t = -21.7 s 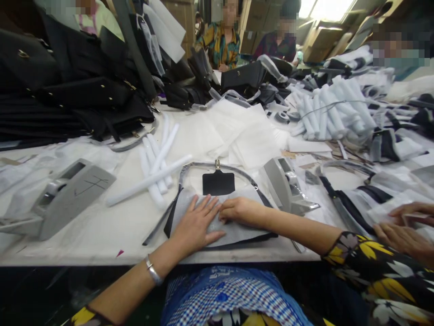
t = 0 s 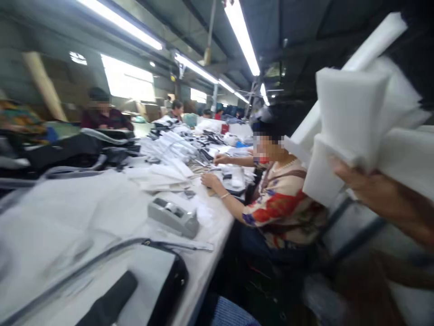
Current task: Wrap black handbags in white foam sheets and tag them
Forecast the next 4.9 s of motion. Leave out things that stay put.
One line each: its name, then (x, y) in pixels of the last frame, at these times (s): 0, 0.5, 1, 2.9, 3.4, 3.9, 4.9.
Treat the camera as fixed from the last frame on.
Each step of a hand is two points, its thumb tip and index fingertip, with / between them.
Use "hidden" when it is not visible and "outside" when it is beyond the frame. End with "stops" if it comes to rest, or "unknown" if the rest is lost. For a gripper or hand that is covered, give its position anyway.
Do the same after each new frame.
black handbag with thin foam wrap: (125, 294) (125, 294) outside (123, 293) outside outside outside
bunch of white foam strips: hidden (133, 165) (143, 179) (156, 177) (164, 180) stops
flat white foam strip: hidden hidden hidden hidden (106, 240) outside outside

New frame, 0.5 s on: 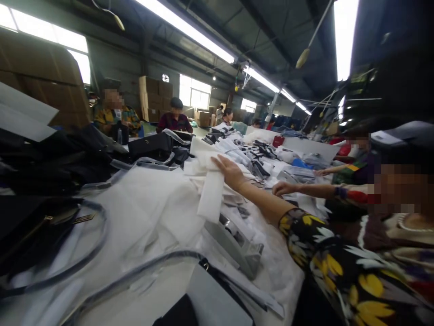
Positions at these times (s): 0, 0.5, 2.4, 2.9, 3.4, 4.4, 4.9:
black handbag with thin foam wrap: (200, 306) outside (179, 315) outside outside outside outside
bunch of white foam strips: (209, 172) (213, 187) (220, 186) (226, 192) stops
flat white foam strip: hidden hidden hidden (194, 266) outside outside outside
right hand: (224, 177)/(215, 161) (220, 187)/(216, 171) (228, 184)/(230, 179) (230, 251)/(215, 239) outside outside outside

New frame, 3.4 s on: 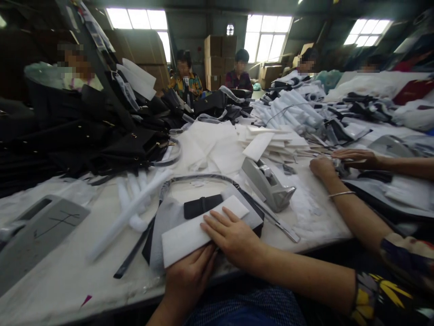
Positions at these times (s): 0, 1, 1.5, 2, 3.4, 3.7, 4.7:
black handbag with thin foam wrap: (205, 226) (203, 225) (198, 224) (202, 221) (198, 226) (199, 226) (185, 207)
white foam tube: (129, 215) (129, 215) (120, 215) (230, 264) hidden hidden (200, 204)
left hand: (212, 255)/(216, 243) (221, 250)/(212, 220) (218, 248)/(218, 226) (211, 236)/(217, 223) (219, 240)/(226, 222) (219, 241)/(230, 223) (185, 226)/(172, 205)
right hand: (214, 239)/(203, 226) (212, 223)/(211, 225) (145, 188)/(138, 191) (292, 228)/(276, 221) (259, 240)/(249, 234) (265, 245)/(262, 223) (247, 221)/(242, 207)

